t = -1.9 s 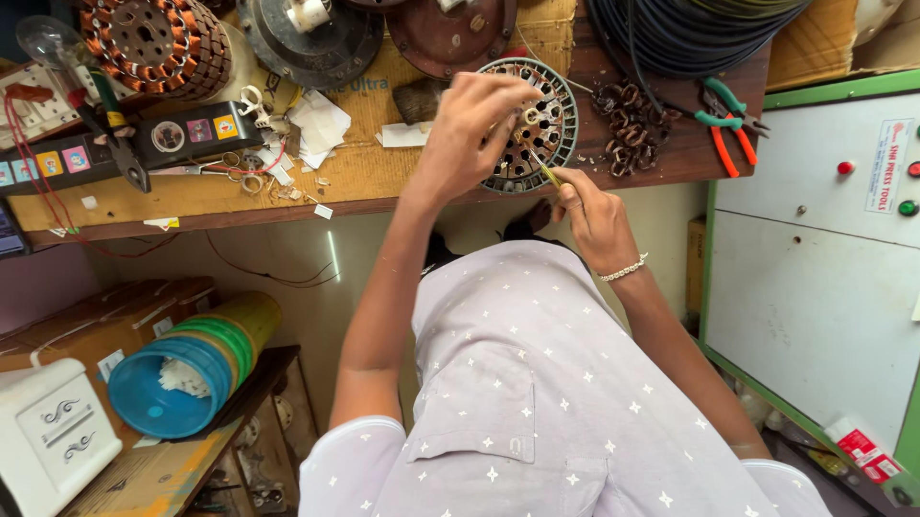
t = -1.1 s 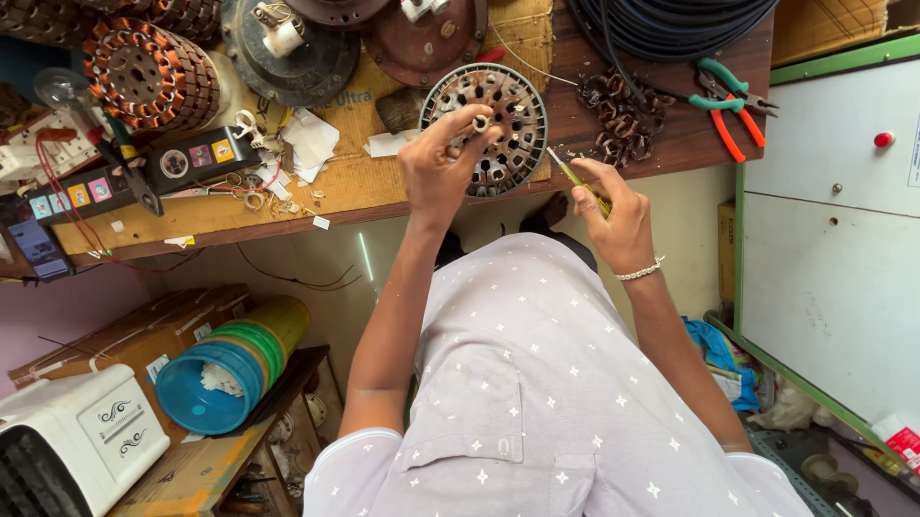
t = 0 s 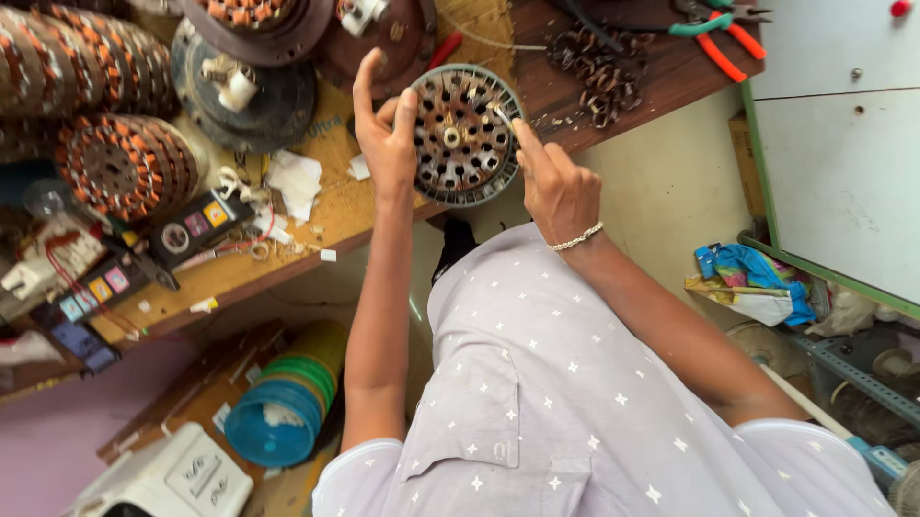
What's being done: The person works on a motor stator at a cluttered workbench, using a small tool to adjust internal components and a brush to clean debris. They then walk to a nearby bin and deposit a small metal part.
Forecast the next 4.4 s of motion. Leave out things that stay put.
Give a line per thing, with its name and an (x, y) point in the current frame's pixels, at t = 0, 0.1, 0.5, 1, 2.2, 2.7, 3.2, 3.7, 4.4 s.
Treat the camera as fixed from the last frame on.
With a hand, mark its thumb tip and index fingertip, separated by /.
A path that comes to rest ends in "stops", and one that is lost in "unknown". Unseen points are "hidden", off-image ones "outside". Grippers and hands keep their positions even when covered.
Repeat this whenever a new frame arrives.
small yellow screwdriver: (507, 124) (508, 132) (508, 126) (508, 126) (549, 161) (513, 140) (519, 141) (512, 136) (512, 122)
left hand: (414, 95)/(373, 59) (410, 96)/(369, 61) (413, 103)/(366, 73) (410, 119)/(377, 99) (430, 92)/(438, 77) (421, 96)/(425, 83) (427, 89)/(431, 75) (426, 89)/(432, 76) (437, 98)/(443, 79)
right hand: (519, 157)/(516, 121) (520, 157)/(517, 120) (516, 155)/(517, 120) (513, 149)/(518, 120) (551, 174)/(538, 147) (543, 156)/(522, 142) (543, 158)/(527, 141) (549, 151)/(524, 137) (544, 130)/(525, 121)

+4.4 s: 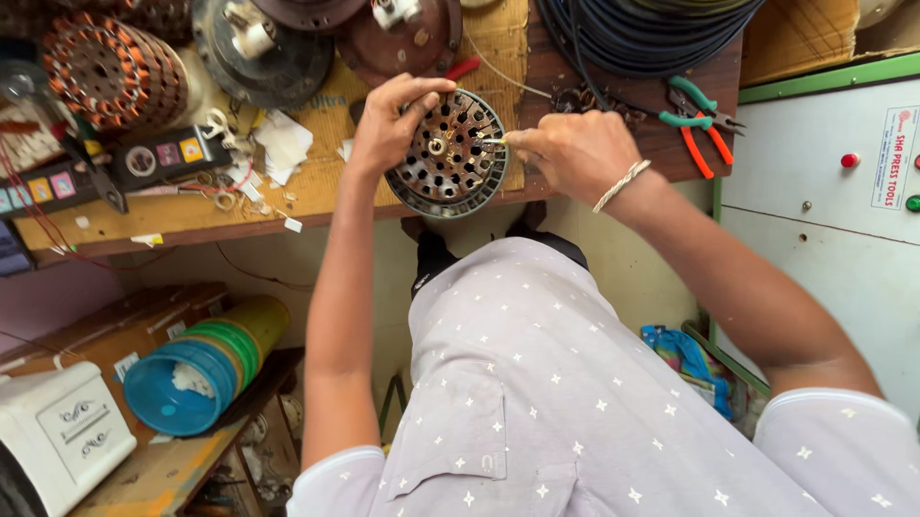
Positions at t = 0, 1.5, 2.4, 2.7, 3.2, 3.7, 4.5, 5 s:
slotted steel stator with shaft: (444, 148) (446, 146) (441, 130) (438, 118) (438, 132) (448, 128) (451, 120) (445, 120)
round grey vented motor housing: (446, 155) (444, 154) (440, 135) (445, 127) (441, 139) (447, 136) (451, 128) (452, 126)
small yellow screwdriver: (502, 141) (521, 158) (430, 90) (427, 98) (433, 101) (434, 98) (428, 87) (419, 94)
left hand: (440, 97)/(450, 83) (451, 97)/(458, 87) (382, 122)/(382, 96) (386, 117)/(378, 88) (391, 122)/(380, 94) (399, 121)/(385, 94) (392, 117)/(385, 93) (391, 114)/(383, 88)
right hand: (528, 157)/(513, 143) (520, 169)/(507, 153) (444, 96)/(435, 80) (455, 117)/(428, 85) (453, 118)/(430, 85) (434, 98)/(433, 84) (439, 102)/(433, 79) (439, 107)/(421, 82)

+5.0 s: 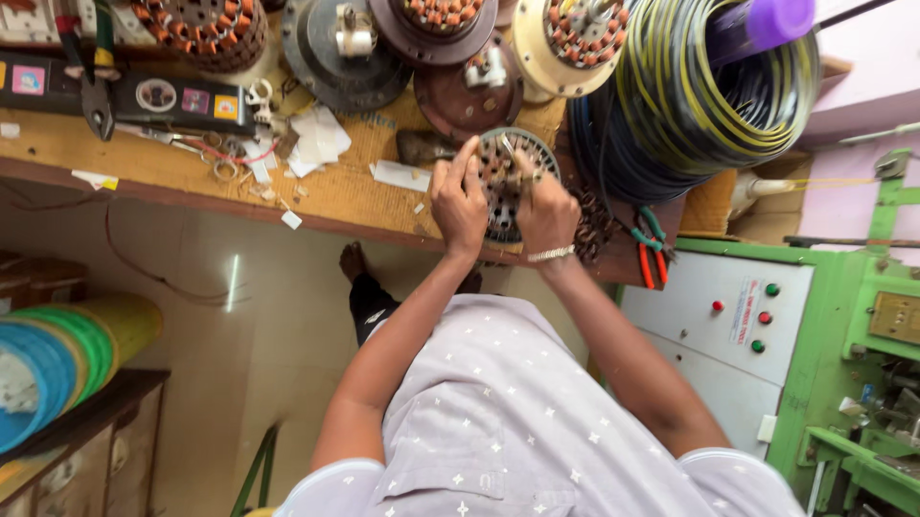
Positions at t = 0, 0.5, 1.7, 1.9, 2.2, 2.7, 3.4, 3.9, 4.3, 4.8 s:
slotted steel stator with shaft: (506, 180) (506, 173) (524, 187) (508, 189) (511, 188) (507, 190) (512, 187) stops
small yellow screwdriver: (512, 152) (522, 148) (603, 233) (600, 236) (587, 239) (588, 250) (506, 213) (492, 202) stops
left hand: (472, 158)/(474, 135) (472, 154)/(473, 134) (492, 132)/(494, 128) (476, 153)/(473, 137) (460, 170)/(447, 147) (452, 162)/(459, 155) (504, 134)/(512, 130) (510, 148)/(503, 103) (506, 155)/(512, 132) (508, 152)/(484, 89)
right hand: (525, 168)/(518, 144) (533, 162)/(527, 140) (605, 249)/(604, 233) (607, 253)/(604, 235) (594, 254)/(591, 237) (578, 255)/(585, 234) (511, 228)/(511, 210) (506, 215)/(497, 200) (506, 223)/(500, 206) (516, 223)/(499, 200)

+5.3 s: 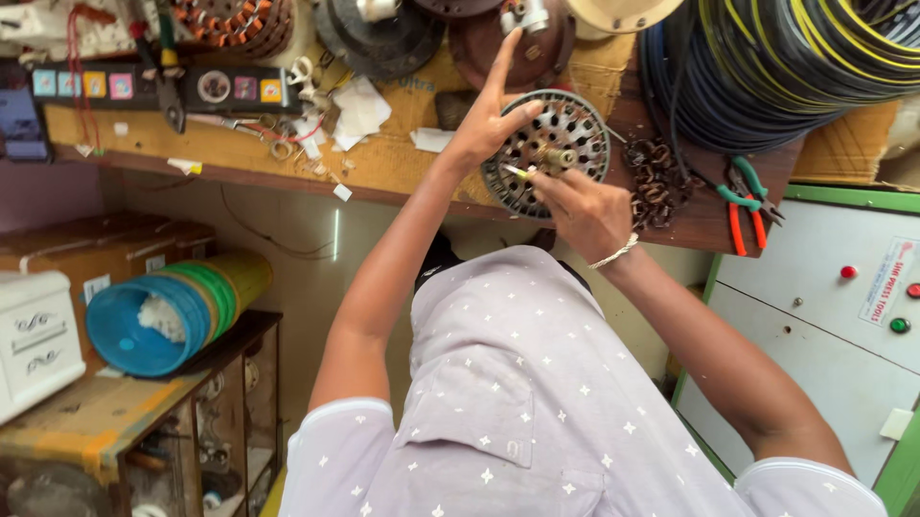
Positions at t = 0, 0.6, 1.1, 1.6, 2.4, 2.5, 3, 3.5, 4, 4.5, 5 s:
slotted steel stator with shaft: (551, 152) (555, 150) (546, 149) (553, 150) (553, 150) (554, 153) (554, 148) (577, 157) (557, 146) (571, 135) (575, 128)
small yellow screwdriver: (525, 174) (530, 173) (524, 169) (523, 170) (577, 193) (572, 197) (566, 194) (641, 216) (586, 200) (565, 167) (563, 162)
left hand: (540, 109)/(512, 32) (544, 105)/(511, 25) (540, 107)/(504, 26) (539, 112)/(500, 19) (542, 102)/(506, 22) (542, 102)/(508, 25) (512, 129)/(489, 95) (585, 122)/(589, 108) (539, 77)/(530, 44) (546, 130)/(548, 113) (572, 146)/(568, 116)
right hand: (536, 192)/(528, 172) (540, 188)/(535, 169) (534, 180)/(529, 162) (535, 187)/(529, 175) (586, 206)/(580, 193) (575, 207)/(577, 186) (592, 200)/(578, 198) (651, 236)/(637, 225) (589, 217)/(583, 205) (558, 189)/(559, 161) (556, 180)/(553, 153)

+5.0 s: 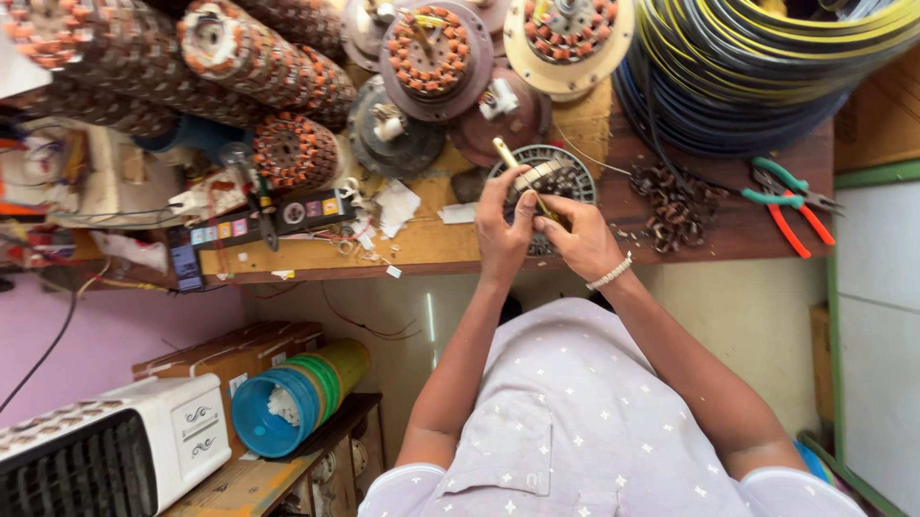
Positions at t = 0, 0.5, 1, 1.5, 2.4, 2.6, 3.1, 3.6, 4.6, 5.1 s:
slotted steel stator with shaft: (533, 178) (540, 183) (531, 181) (535, 180) (537, 182) (540, 180) (539, 181) (537, 178) (541, 180) (552, 216)
small yellow screwdriver: (545, 207) (543, 209) (543, 206) (547, 206) (538, 203) (541, 205) (525, 206) (527, 197) (564, 200) (636, 208)
left hand: (534, 192)/(525, 170) (527, 187)/(527, 168) (508, 183)/(512, 162) (532, 187)/(516, 165) (524, 185)/(519, 166) (524, 187)/(518, 166) (516, 186)/(511, 164) (510, 189)/(509, 165) (519, 179)/(511, 166) (570, 261)/(572, 252)
right hand: (541, 223)/(535, 201) (535, 222)/(529, 198) (550, 222)/(533, 207) (537, 207)/(533, 192) (535, 205)/(533, 189) (536, 204)/(534, 190) (532, 216)/(525, 213) (531, 211)/(525, 206) (570, 201)/(548, 204) (640, 210)/(619, 213)

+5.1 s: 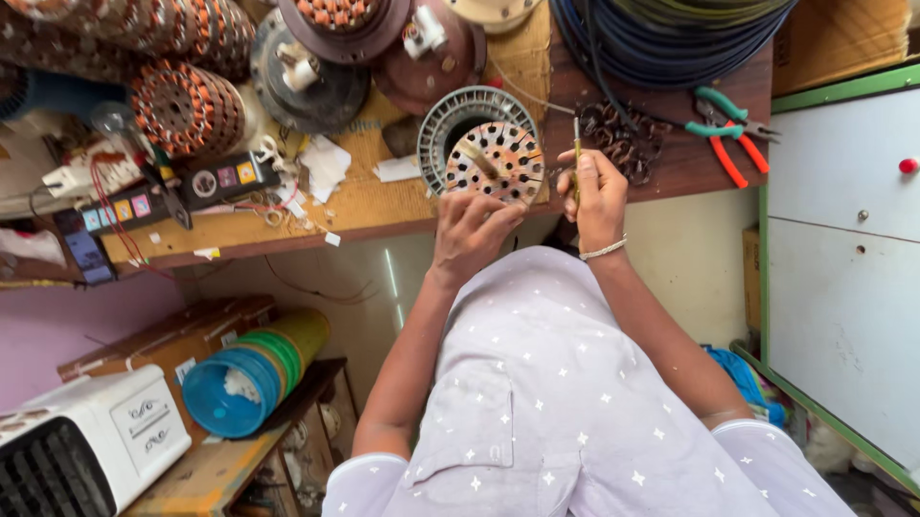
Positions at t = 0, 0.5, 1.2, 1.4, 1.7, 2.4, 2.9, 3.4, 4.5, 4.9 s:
slotted steel stator with shaft: (494, 168) (498, 173) (495, 147) (495, 147) (495, 147) (495, 147) (492, 143) (488, 153) (492, 147) (485, 151)
small yellow screwdriver: (578, 155) (562, 171) (550, 155) hidden hidden hidden hidden hidden hidden hidden
red-handled paintbrush: (415, 132) (415, 132) (415, 132) (415, 132) (403, 145) (599, 196) (598, 33) (573, 37) (522, 194) (596, 177)
left hand: (513, 218)/(514, 210) (503, 184)/(492, 162) (345, 151)/(348, 140) (405, 155)/(381, 129) (389, 161)/(381, 140) (449, 192)/(412, 161) (453, 181)/(396, 147) (451, 186)/(416, 153) (489, 162)/(489, 143) (487, 164)/(486, 146)
right hand: (582, 158)/(561, 162) (566, 175)/(552, 175) (568, 177)/(559, 169) (588, 200)/(578, 195) (620, 199)/(608, 192) (556, 203)/(549, 180) (546, 61)/(553, 38) (537, 61)/(538, 40) (512, 187)/(511, 173) (601, 148)/(603, 135)

